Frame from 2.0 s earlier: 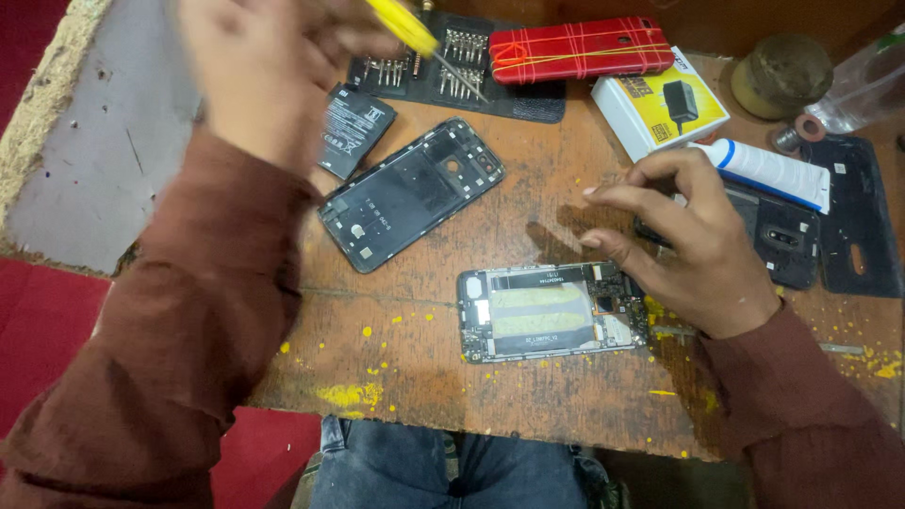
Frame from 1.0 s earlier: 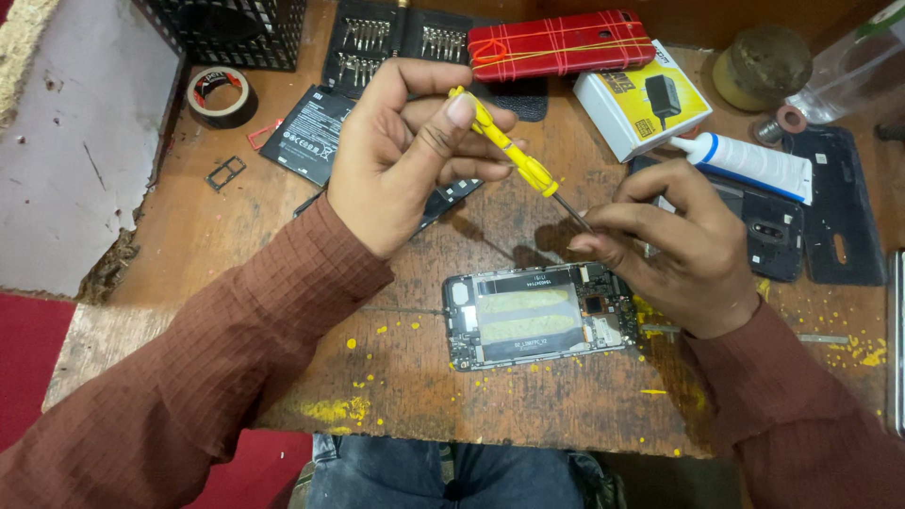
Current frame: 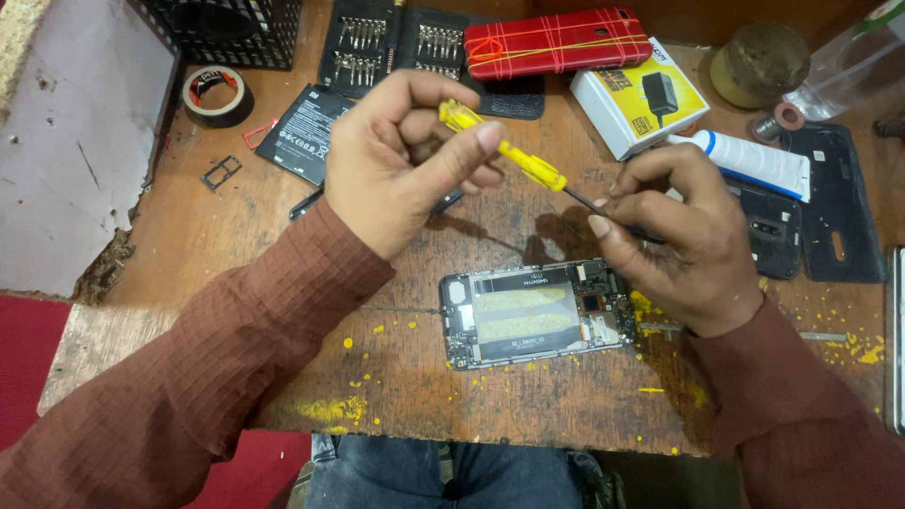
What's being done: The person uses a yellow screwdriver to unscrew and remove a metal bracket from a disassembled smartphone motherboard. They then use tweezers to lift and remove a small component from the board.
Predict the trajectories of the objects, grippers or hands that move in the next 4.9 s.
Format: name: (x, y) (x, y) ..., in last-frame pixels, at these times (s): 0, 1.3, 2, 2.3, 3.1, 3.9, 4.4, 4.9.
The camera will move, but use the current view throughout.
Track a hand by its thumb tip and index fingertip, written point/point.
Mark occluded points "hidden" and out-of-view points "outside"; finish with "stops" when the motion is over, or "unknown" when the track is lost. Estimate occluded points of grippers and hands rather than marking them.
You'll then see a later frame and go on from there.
yellow screwdriver: (526, 161) (479, 178) (583, 213) (637, 222) (616, 246) (616, 247) (617, 251) (640, 258)
left hand: (482, 116)/(473, 82) (485, 157)/(489, 71) (585, 211)/(603, 121) (631, 219)/(671, 141) (612, 248)/(633, 183) (612, 249)/(634, 187) (607, 252)/(639, 192) (637, 276)/(692, 220)
right hand: (601, 224)/(612, 218) (566, 375)/(524, 288) (649, 246)/(624, 214) (633, 251)/(634, 232) (617, 253)/(634, 245) (615, 253)/(635, 247) (618, 255)/(636, 248) (625, 258)/(625, 248)

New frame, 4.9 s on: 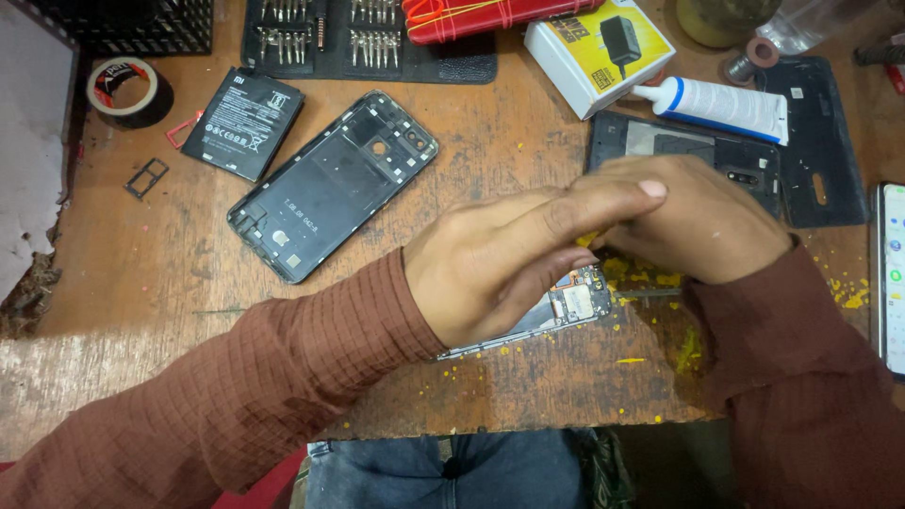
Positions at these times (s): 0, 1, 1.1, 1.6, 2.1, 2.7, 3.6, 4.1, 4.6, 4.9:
yellow screwdriver: (587, 240) hidden hidden (596, 252) (577, 246) (572, 244) (570, 248) (569, 251) (591, 261) (606, 268)
left hand: (588, 258)/(638, 196) (608, 307)/(649, 245) (596, 289)/(643, 233) (607, 286)/(629, 219) (586, 271)/(617, 195) (596, 271)/(627, 188) (604, 276)/(638, 218) (596, 271)/(615, 193) (616, 284)/(649, 207) (612, 299)/(634, 233)
right hand: (589, 226)/(588, 215) (587, 245)/(577, 216) (585, 246)/(572, 213) (588, 248)/(579, 222) (593, 232)/(583, 206) (585, 236)/(591, 213) (584, 246)/(571, 213) (585, 243)/(578, 213) (584, 233)/(571, 214) (587, 240)/(570, 214)

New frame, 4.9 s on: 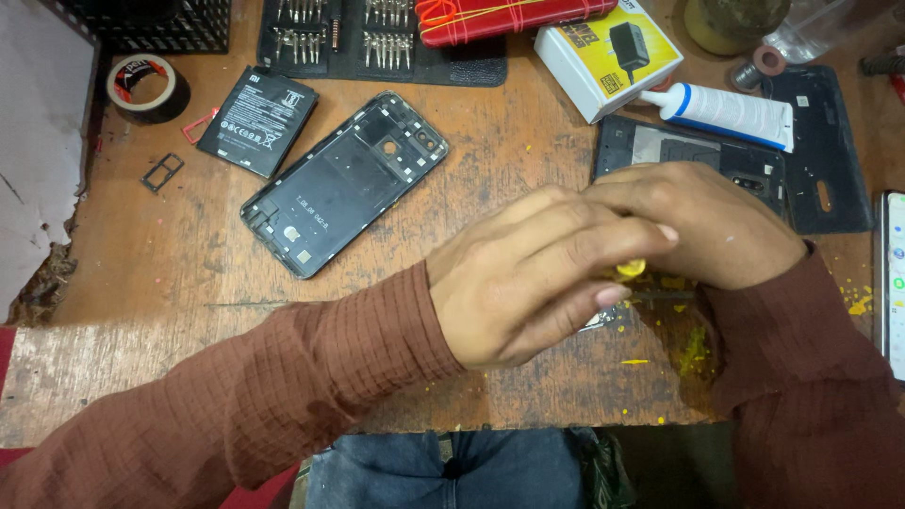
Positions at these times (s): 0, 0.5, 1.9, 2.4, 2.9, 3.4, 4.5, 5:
yellow screwdriver: (615, 270) hidden (556, 215) (586, 248) (596, 270) (600, 267) hidden hidden
left hand: (620, 302)/(645, 236) (594, 285)/(637, 222) (577, 239)/(587, 140) (615, 286)/(644, 201) (614, 306)/(641, 233) (616, 302)/(641, 231) (618, 355)/(695, 314) (622, 338)/(696, 294)
right hand: (593, 242)/(577, 217) (595, 234)/(574, 212) (583, 245)/(581, 218) (613, 247)/(597, 221) (591, 242)/(574, 211) (591, 240)/(575, 212) (589, 259)/(585, 234) (589, 260)/(584, 235)

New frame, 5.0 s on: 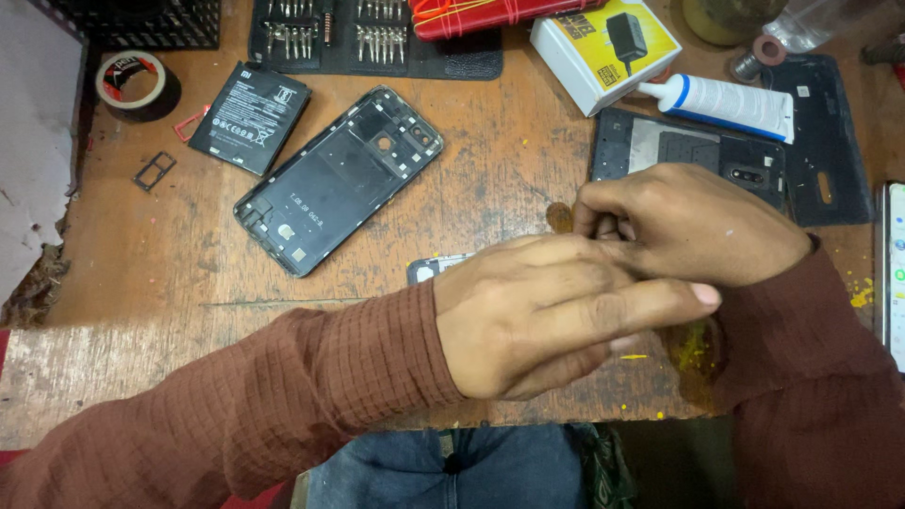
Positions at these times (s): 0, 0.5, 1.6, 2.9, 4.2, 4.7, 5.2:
yellow screwdriver: hidden hidden (641, 311) hidden (592, 285) (623, 344) (576, 355)
left hand: (618, 336)/(693, 292) (638, 359)/(684, 286) (607, 334)/(681, 283) (591, 304)/(666, 247) (620, 341)/(620, 244) (589, 341)/(669, 294) (551, 350)/(547, 332)
right hand: (587, 256)/(582, 231) (582, 255)/(579, 231) (590, 260)/(582, 228) (567, 225)/(546, 191) (534, 263)/(495, 231) (529, 256)/(488, 238) (525, 258)/(486, 238)

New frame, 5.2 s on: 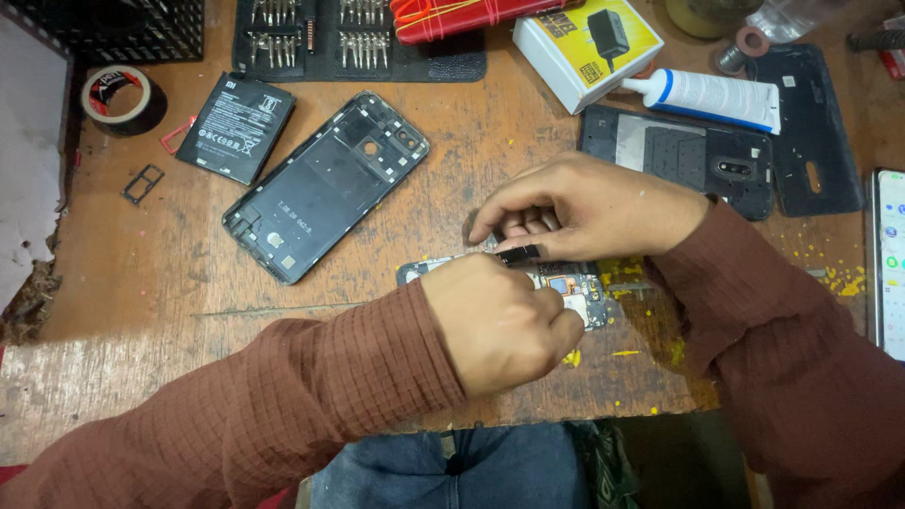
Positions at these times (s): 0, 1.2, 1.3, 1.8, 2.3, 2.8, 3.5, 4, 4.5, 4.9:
yellow screwdriver: (566, 351) (564, 344) (563, 346) (570, 351) (567, 242) (579, 266) (578, 275) (588, 297) (595, 270) (599, 283)
left hand: (541, 347)/(536, 329) (540, 327)/(532, 315) (545, 331)/(534, 317) (551, 335)/(530, 325) (591, 276)/(618, 198) (593, 302)/(623, 227) (594, 308)/(626, 247) (601, 331)/(632, 271) (585, 303)/(625, 236) (594, 320)/(630, 238)
right hand: (513, 255)/(474, 237) (499, 263)/(473, 240) (498, 264)/(472, 240) (505, 268)/(469, 239) (532, 279)/(499, 252) (548, 287)/(488, 248) (520, 267)/(487, 247) (525, 284)/(484, 250) (525, 272)/(487, 248) (525, 268)/(489, 247)

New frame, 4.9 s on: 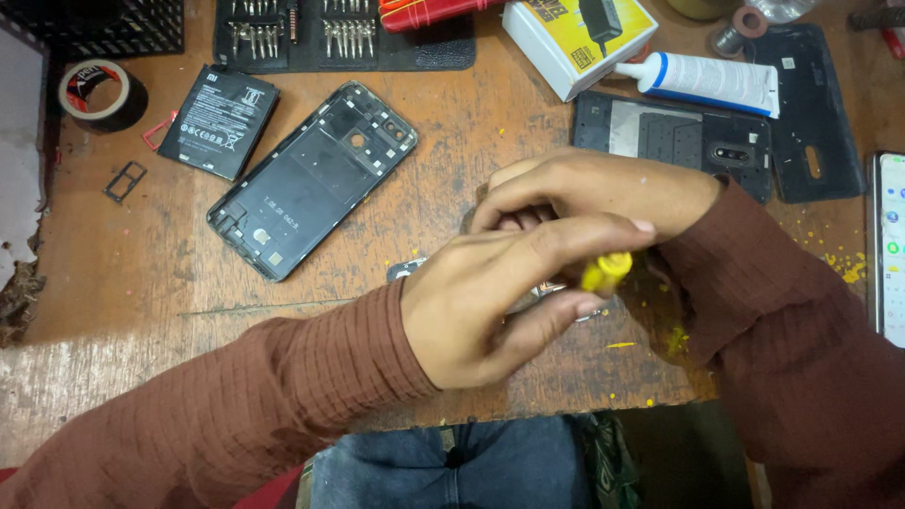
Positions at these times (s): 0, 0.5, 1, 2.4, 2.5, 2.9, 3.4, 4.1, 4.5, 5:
yellow screwdriver: (595, 280) (652, 445) hidden hidden hidden hidden hidden hidden hidden hidden
disassembled smartphone with exposed motherboard: (498, 291) (500, 291) (490, 293) (490, 291) (497, 300) (475, 285) (479, 240) (480, 235) (480, 241) (474, 268)
left hand: (590, 318)/(627, 233) (594, 393)/(617, 343) (535, 347)/(528, 323) (537, 327)/(528, 298) (538, 328)/(532, 301) (493, 316)/(493, 303) (485, 289)/(513, 243) (482, 257)/(508, 242) (495, 273)/(514, 254) (461, 308)/(468, 258)
right hand: (521, 264)/(484, 242) (527, 260)/(479, 239) (531, 256)/(480, 238) outside outside (634, 410)/(635, 391) (613, 256)/(619, 246) (557, 134)/(562, 128) (575, 147)/(580, 143) (587, 260)/(589, 257)

